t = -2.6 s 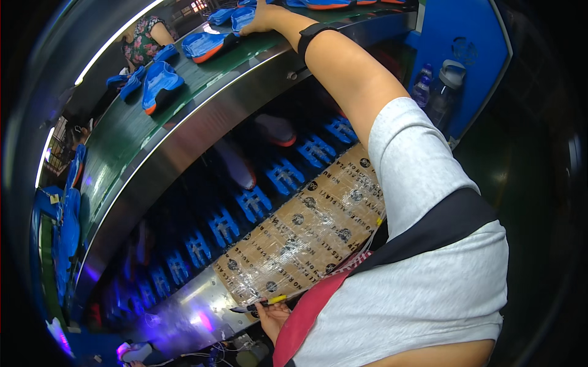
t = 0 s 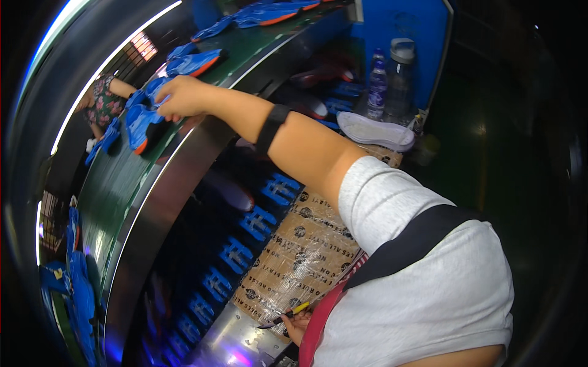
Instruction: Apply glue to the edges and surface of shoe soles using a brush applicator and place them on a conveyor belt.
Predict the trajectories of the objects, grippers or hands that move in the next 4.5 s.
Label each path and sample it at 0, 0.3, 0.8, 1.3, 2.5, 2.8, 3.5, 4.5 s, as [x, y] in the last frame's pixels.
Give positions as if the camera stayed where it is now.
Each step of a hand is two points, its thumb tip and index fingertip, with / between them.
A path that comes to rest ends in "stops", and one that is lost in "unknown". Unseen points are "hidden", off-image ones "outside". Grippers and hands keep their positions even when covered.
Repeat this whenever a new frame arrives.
glue brush with black and yellow handle: [286, 316] [269, 319] [262, 302] [299, 277] [306, 235] [319, 230] [355, 175] [322, 229]
blue shoe sole with orange trim: [160, 91] [154, 101] [154, 121] hidden hidden hidden hidden hidden
left hand: [279, 316]/[289, 310] [263, 319]/[271, 314] [258, 302]/[264, 294] [295, 276]/[306, 267] [326, 280]/[331, 288] [323, 280]/[329, 289] [321, 281]/[329, 282] [76, 327]/[78, 329]
right hand: [161, 116]/[158, 107] [158, 113]/[158, 106] [316, 281]/[310, 277] [319, 268]/[292, 243] [308, 233]/[299, 233] [317, 229]/[316, 228] [363, 169]/[350, 166] [330, 227]/[318, 220]

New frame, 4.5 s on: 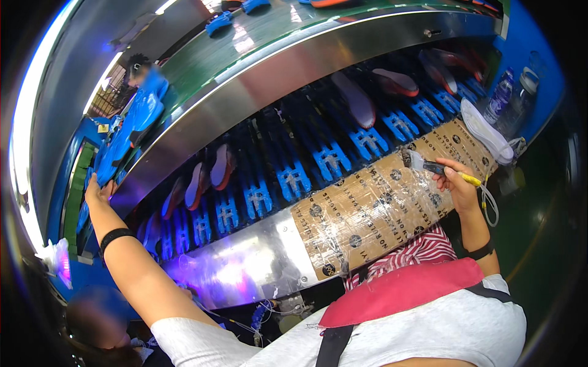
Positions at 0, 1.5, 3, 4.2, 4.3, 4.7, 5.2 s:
glue brush with black and yellow handle: [439, 169] [425, 194] [389, 246] [400, 258] [395, 249] [398, 253] [394, 268]
blue shoe sole with orange trim: [110, 161] [337, 246] [348, 227] [314, 237] [311, 236] [309, 218] [371, 217]
left hand: [95, 171]/[96, 175] [328, 264]/[349, 246] [354, 253]/[363, 237] [325, 259]/[333, 227] [319, 256]/[330, 226] [319, 251]/[335, 223] [353, 231]/[360, 234]
right hand: [448, 169]/[438, 160] [431, 192]/[419, 187] [383, 248]/[381, 242] [394, 270]/[386, 264] [388, 257]/[381, 248] [393, 264]/[383, 258] [396, 269]/[384, 270]

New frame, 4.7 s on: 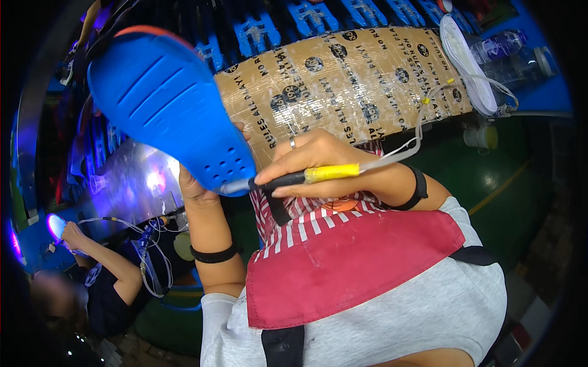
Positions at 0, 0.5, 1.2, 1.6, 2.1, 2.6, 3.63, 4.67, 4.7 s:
glue brush with black and yellow handle: [292, 179] [291, 197] [302, 192] [311, 181] [317, 137] [319, 121] [257, 189] [280, 184] [278, 188]
blue shoe sole with orange trim: [175, 112] [270, 113] [262, 145] [254, 149] [174, 116] [231, 134] [226, 104] [182, 101] [183, 100]
left hand: [180, 160]/[219, 117] [238, 132]/[255, 136] [235, 144]/[244, 154] [224, 153]/[234, 163] [170, 148]/[187, 120] [202, 162]/[238, 130] [206, 161]/[244, 112] [167, 159]/[197, 100] [168, 158]/[199, 100]
right hand: [283, 195]/[263, 184] [294, 198]/[274, 197] [305, 192]/[285, 195] [314, 183]/[291, 190] [308, 154]/[294, 137] [302, 132]/[295, 116] [250, 186]/[237, 174] [273, 198]/[257, 180] [271, 206]/[255, 189]

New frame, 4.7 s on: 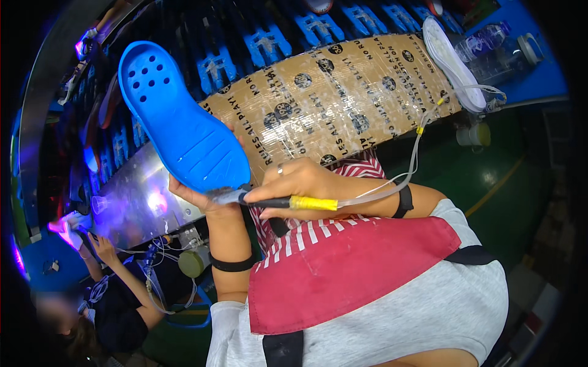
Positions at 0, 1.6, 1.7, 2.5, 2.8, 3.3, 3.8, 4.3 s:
glue brush with black and yellow handle: [274, 201] [296, 211] [294, 208] [298, 136] [306, 115] [307, 126] [305, 121] [325, 107]
blue shoe sole with orange trim: [181, 122] [250, 152] [249, 152] [248, 153] [250, 152] [218, 150] [59, 172] hidden
left hand: [170, 177]/[196, 121] [205, 148]/[229, 140] [203, 148]/[226, 139] [206, 168]/[233, 145] [211, 171]/[238, 145] [186, 187]/[221, 155] [91, 160]/[62, 134] [244, 86]/[184, 55]
right hand: [268, 218]/[253, 203] [302, 212]/[280, 213] [300, 211]/[279, 211] [285, 150]/[282, 141] [292, 121]/[289, 104] [295, 136]/[288, 117] [293, 135]/[285, 115] [312, 121]/[307, 100]

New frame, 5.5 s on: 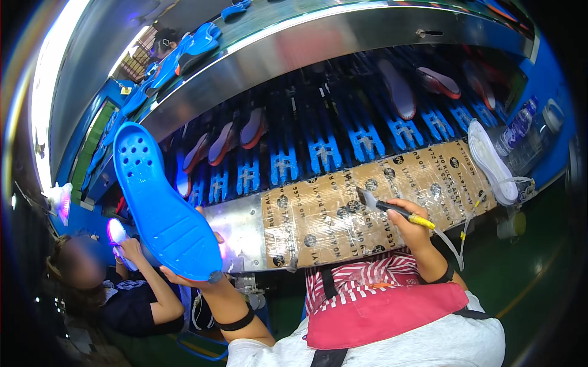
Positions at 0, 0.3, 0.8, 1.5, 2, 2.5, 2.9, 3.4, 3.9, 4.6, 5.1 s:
glue brush with black and yellow handle: [395, 210] [396, 206] [394, 213] [385, 188] [382, 180] [378, 175] [381, 176] [371, 172] [359, 166] [370, 172] [370, 180]
blue shoe sole with orange trim: [164, 206] [122, 173] [135, 104] [140, 93] [141, 90] stops
blue shoe sole with orange trim: hidden hidden hidden hidden hidden hidden hidden [123, 111] [122, 107] [217, 194] [286, 236]
blue shoe sole with orange trim: [168, 69] [168, 69] [168, 69] [168, 69] [168, 69] [173, 55] [163, 60] stops
left hand: [159, 254]/[169, 216] [111, 219]/[117, 169] [121, 130]/[131, 134] [148, 110]/[122, 98] [147, 106]/[120, 103] [175, 71]/[157, 68] [169, 82]/[145, 76] [122, 131]/[110, 121] [116, 122]/[112, 122] [208, 251]/[192, 237] [265, 251]/[296, 244]
right hand: [389, 214]/[388, 203] [389, 210]/[389, 199] [387, 217]/[386, 206] [377, 193]/[377, 184] [374, 184]/[374, 176] [370, 179]/[370, 170] [374, 180]/[374, 171] [362, 176]/[363, 169] [352, 170]/[352, 161] [361, 175]/[360, 167] [362, 184]/[360, 174]

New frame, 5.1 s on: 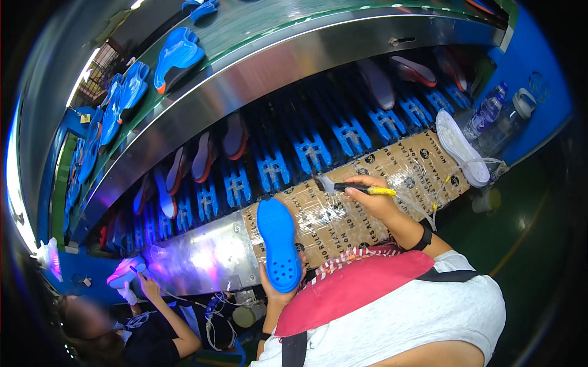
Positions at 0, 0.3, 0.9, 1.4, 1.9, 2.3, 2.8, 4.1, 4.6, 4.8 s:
glue brush with black and yellow handle: [355, 187] [351, 192] [293, 209] [282, 235] [288, 256] [290, 253] [293, 265] [312, 252] [315, 223] [313, 219]
blue shoe sole with orange trim: [278, 243] [273, 234] [282, 215] [266, 212] [240, 216] [225, 220] [263, 202] [273, 229] [263, 239] [276, 240]
left hand: [262, 261]/[290, 249] [264, 253]/[294, 240] [279, 240]/[299, 225] [266, 236]/[283, 222] [246, 233]/[266, 213] [230, 240]/[250, 213] [239, 226]/[259, 216] [252, 232]/[264, 236] [238, 253]/[267, 235] [254, 256]/[285, 242]
right hand: [348, 192]/[344, 182] [345, 196]/[341, 188] [285, 211]/[282, 199] [276, 239]/[270, 228] [283, 266]/[274, 254] [285, 268]/[274, 259] [293, 270]/[281, 265] [310, 255]/[299, 254] [309, 234]/[301, 223] [306, 228]/[301, 218]

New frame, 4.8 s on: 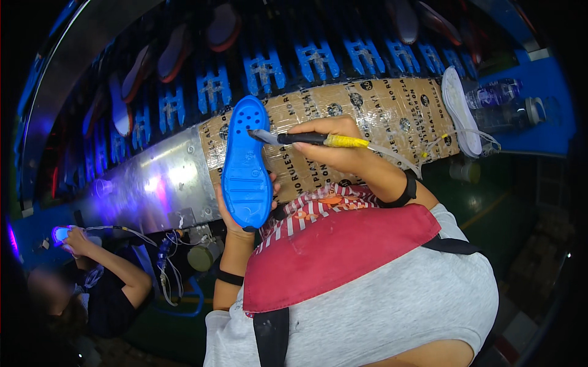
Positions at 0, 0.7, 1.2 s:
glue brush with black and yellow handle: [309, 139] [260, 162] [259, 166]
blue shoe sole with orange trim: [246, 162] [235, 127] [217, 119]
left hand: [216, 183]/[257, 166] [213, 167]/[242, 131] [195, 163]/[227, 125]
right hand: [298, 149]/[291, 134] [248, 177]/[240, 156] [246, 175]/[239, 158]

